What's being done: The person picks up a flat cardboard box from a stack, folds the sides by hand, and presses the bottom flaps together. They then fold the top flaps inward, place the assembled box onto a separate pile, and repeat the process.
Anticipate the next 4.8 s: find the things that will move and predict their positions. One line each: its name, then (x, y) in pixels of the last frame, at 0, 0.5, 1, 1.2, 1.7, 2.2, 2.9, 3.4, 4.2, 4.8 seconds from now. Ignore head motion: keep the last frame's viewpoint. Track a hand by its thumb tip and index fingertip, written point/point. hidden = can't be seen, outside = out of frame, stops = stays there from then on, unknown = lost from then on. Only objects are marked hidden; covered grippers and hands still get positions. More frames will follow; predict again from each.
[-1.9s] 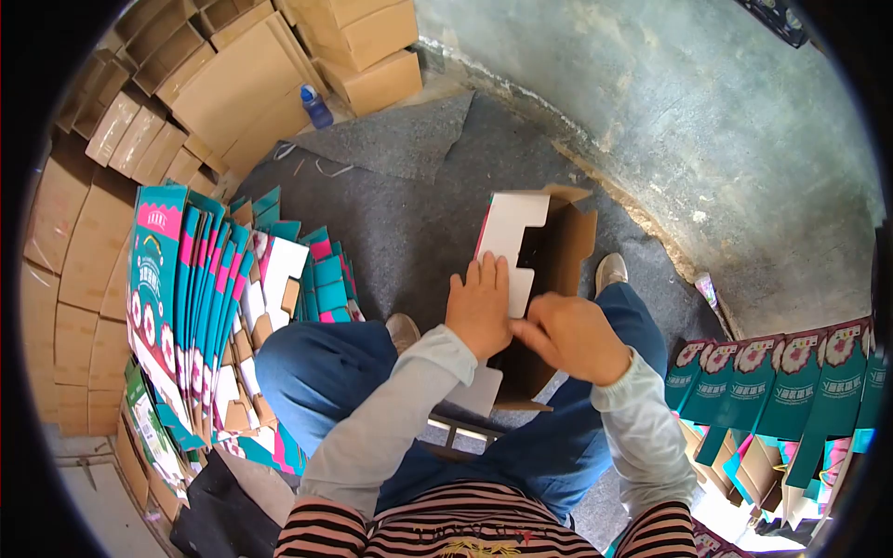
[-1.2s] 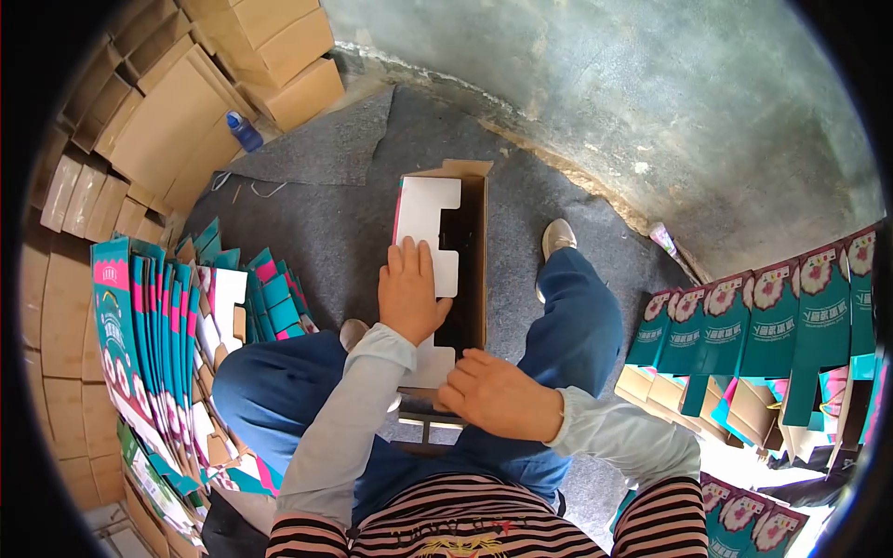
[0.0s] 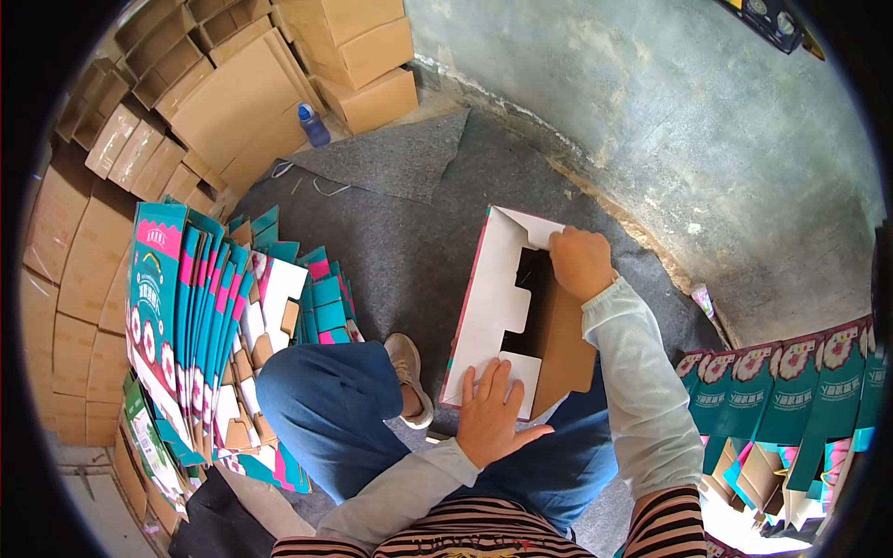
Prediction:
teal and pink cardboard gift box: (523, 314) (512, 337) (502, 349) (504, 346) (505, 347) (507, 347) (499, 351) (514, 352) stops
left hand: (545, 424)/(520, 384) (505, 425)/(513, 401) (479, 407)/(457, 374) (489, 409)/(481, 374) (500, 418)/(488, 378) (501, 417)/(489, 380) (496, 431)/(485, 398) (420, 436)/(414, 429) (378, 370)/(387, 368) (389, 369)/(413, 371)
right hand: (560, 255)/(563, 251) (560, 293)/(565, 286) (576, 313)/(569, 292) (563, 336)/(557, 294) (560, 380)/(545, 326) (561, 381)/(548, 333) (568, 352)/(570, 318) (585, 294)/(590, 277) (612, 320)/(605, 318) (617, 316)/(624, 317)

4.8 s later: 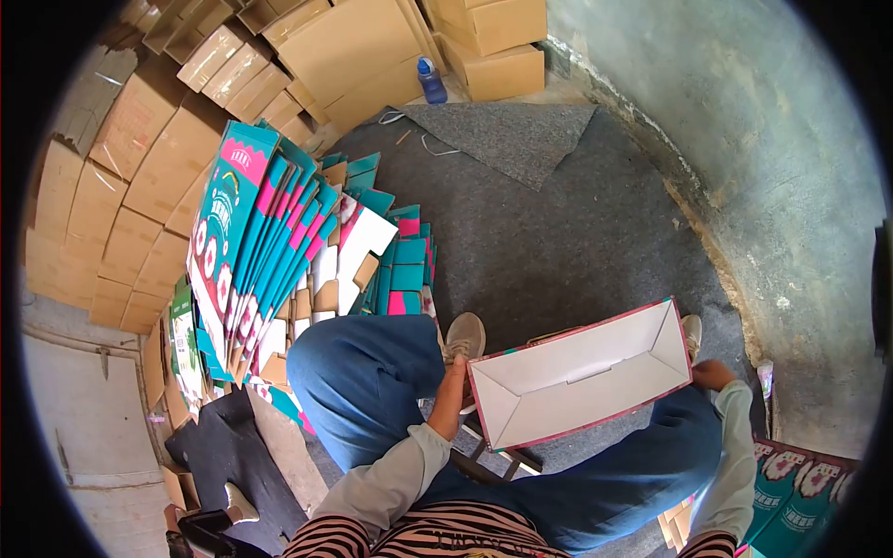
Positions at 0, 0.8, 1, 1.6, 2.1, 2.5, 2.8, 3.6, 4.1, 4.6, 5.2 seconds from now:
teal and pink cardboard gift box: (583, 374) (581, 370) (579, 369) (577, 370) (579, 369) (619, 291) (612, 290) (581, 337) stops
left hand: (456, 357)/(478, 364) (200, 309)/(196, 298) (169, 365)/(171, 367) (209, 332)/(223, 328) (476, 333)/(501, 348) (471, 299)/(492, 281) (458, 303)/(491, 291) (472, 314)/(481, 310) (513, 317)/(492, 315) (513, 322)/(492, 314) (528, 349)/(506, 332)
right hand: (689, 369)/(694, 372) (672, 294)/(660, 295) (672, 295)/(660, 300) (671, 295)/(657, 300) (668, 291)/(643, 310) (749, 307)/(718, 288) (706, 321)/(688, 314) (669, 336)/(654, 348) (642, 343)/(651, 355) (644, 343)/(660, 351) (647, 343)/(660, 290)

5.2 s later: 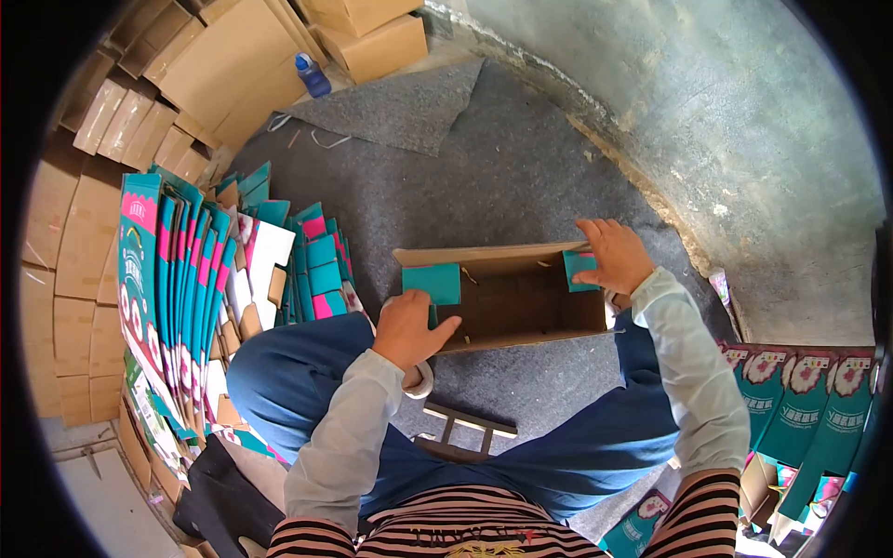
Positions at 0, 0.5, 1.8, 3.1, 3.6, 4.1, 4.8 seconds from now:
left hand: (453, 319)/(426, 308) (443, 338)/(428, 325) (424, 328)/(419, 307) (393, 326)/(394, 303) (393, 324)/(393, 301) (464, 312)/(449, 270) (462, 318)/(464, 258)
right hand: (580, 281)/(580, 224) (658, 296)/(653, 285) (585, 274)/(574, 239) (538, 302)/(548, 254) (536, 308)/(529, 251) (566, 307)/(562, 247) (602, 303)/(602, 277)

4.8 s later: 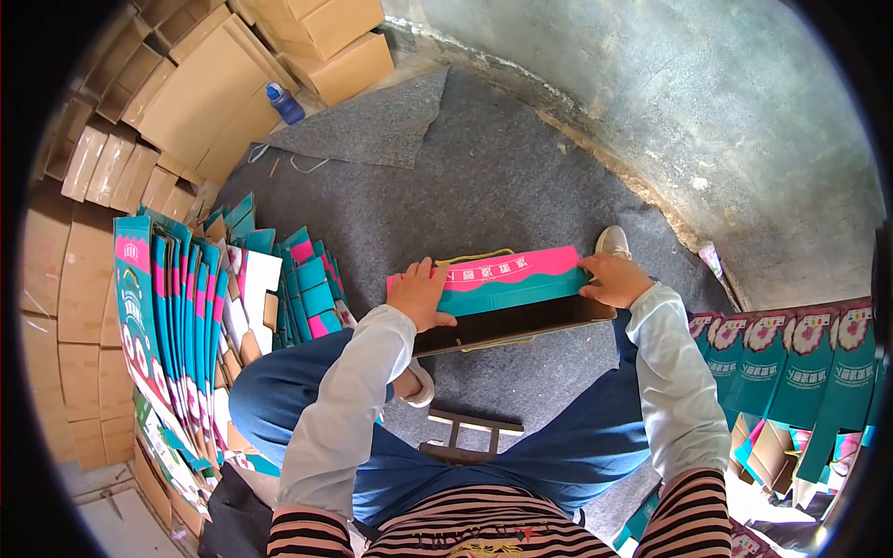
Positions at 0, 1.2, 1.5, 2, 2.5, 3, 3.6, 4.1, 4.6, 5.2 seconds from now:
teal and pink cardboard gift box: (500, 300) (482, 303) (483, 302) (480, 305) (497, 301) (494, 301) (490, 302) stops
left hand: (449, 322)/(444, 263) (435, 330)/(431, 316) (441, 331)/(444, 304) (441, 340)/(436, 320) (437, 328)/(433, 314) (440, 336)/(434, 313) (437, 330)/(434, 314) (438, 331)/(435, 314) (435, 328)/(433, 315) (408, 322)/(381, 301)
right hand: (585, 290)/(582, 265) (553, 285)/(536, 251) (552, 283)/(536, 249) (550, 284)/(534, 245) (572, 278)/(579, 242) (554, 300)/(548, 285) (550, 298)/(545, 287) (545, 298)/(547, 279) (544, 296)/(545, 280) (593, 246)/(602, 248)

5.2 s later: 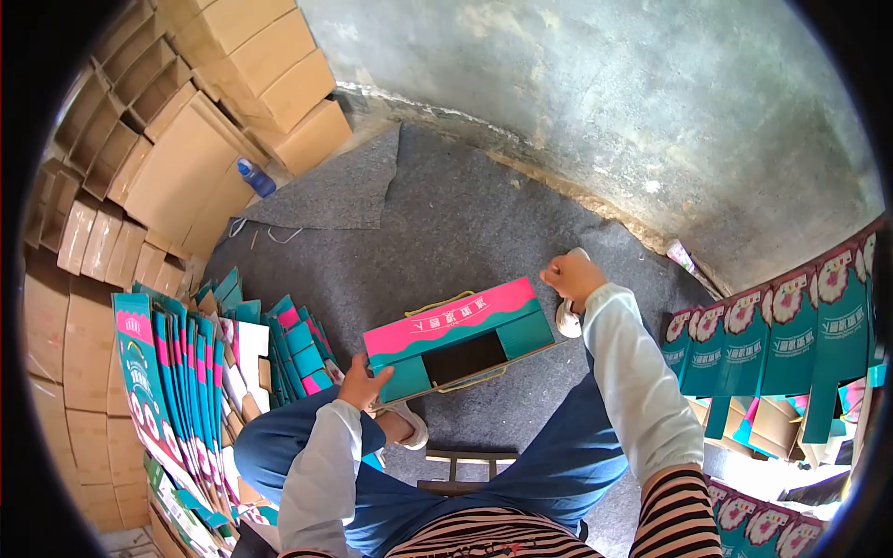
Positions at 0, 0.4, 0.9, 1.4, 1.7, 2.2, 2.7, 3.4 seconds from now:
teal and pink cardboard gift box: (458, 343) (459, 340) (458, 342) (456, 344) (449, 336) (459, 304) (666, 342) hidden
left hand: (387, 371)/(362, 355) (388, 372)/(366, 358) (354, 337)/(375, 349) (365, 335)/(385, 347) (342, 326)/(359, 323) (327, 363)/(304, 311) (427, 406)/(369, 304) unknown
right hand: (542, 275)/(553, 274) (523, 275)/(524, 260) (522, 293)/(533, 310) (510, 301)/(521, 301) (518, 287)/(529, 267) (628, 295)/(650, 216) (796, 369)/(820, 289) unknown

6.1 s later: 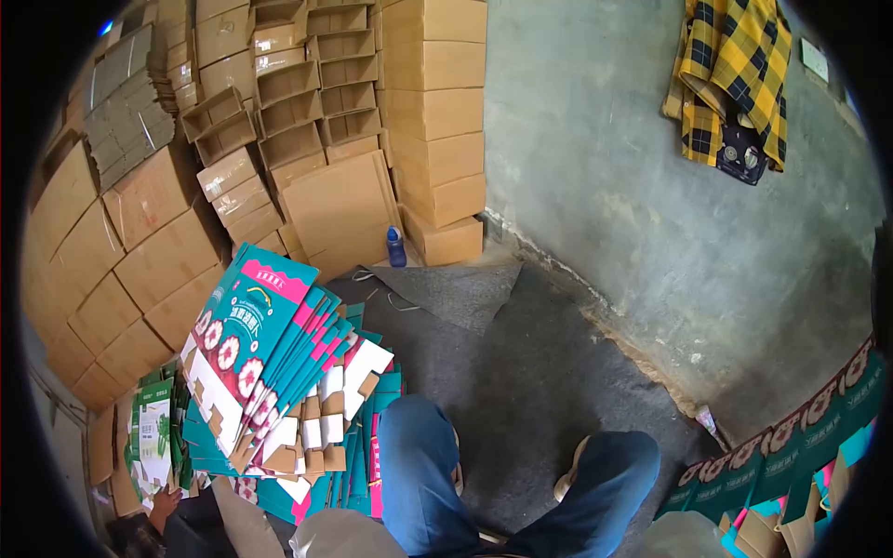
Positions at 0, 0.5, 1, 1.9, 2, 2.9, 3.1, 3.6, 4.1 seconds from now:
teal and pink cardboard gift box: (240, 335) (240, 335) (278, 337) (373, 338) (390, 338) (481, 417) (492, 427) (506, 424) (547, 422)

